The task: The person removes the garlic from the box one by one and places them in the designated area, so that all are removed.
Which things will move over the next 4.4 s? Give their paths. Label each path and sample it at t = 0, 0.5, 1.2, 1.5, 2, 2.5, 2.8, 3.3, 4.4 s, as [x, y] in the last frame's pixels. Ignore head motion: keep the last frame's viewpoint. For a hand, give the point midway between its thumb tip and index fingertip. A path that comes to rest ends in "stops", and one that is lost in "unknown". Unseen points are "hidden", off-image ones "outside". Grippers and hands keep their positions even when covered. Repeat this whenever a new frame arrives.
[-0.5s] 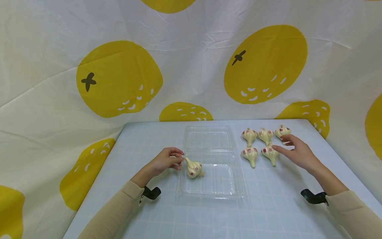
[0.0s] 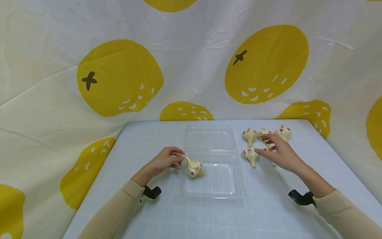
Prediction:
white garlic bulb with purple spots: [195, 169] [195, 169] [195, 169] [195, 169] [194, 169] [193, 175] [193, 177] [193, 180] [194, 184]
right hand: [259, 145] [235, 156] [209, 169] [203, 170] [196, 173] [197, 175] [198, 178] [196, 182] [192, 186]

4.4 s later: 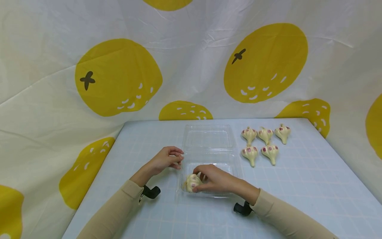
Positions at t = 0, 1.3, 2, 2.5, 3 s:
white garlic bulb with purple spots: [193, 183] [220, 158] [246, 143] [272, 139] hidden
right hand: [192, 186] [221, 159] [250, 143] [277, 138] unknown

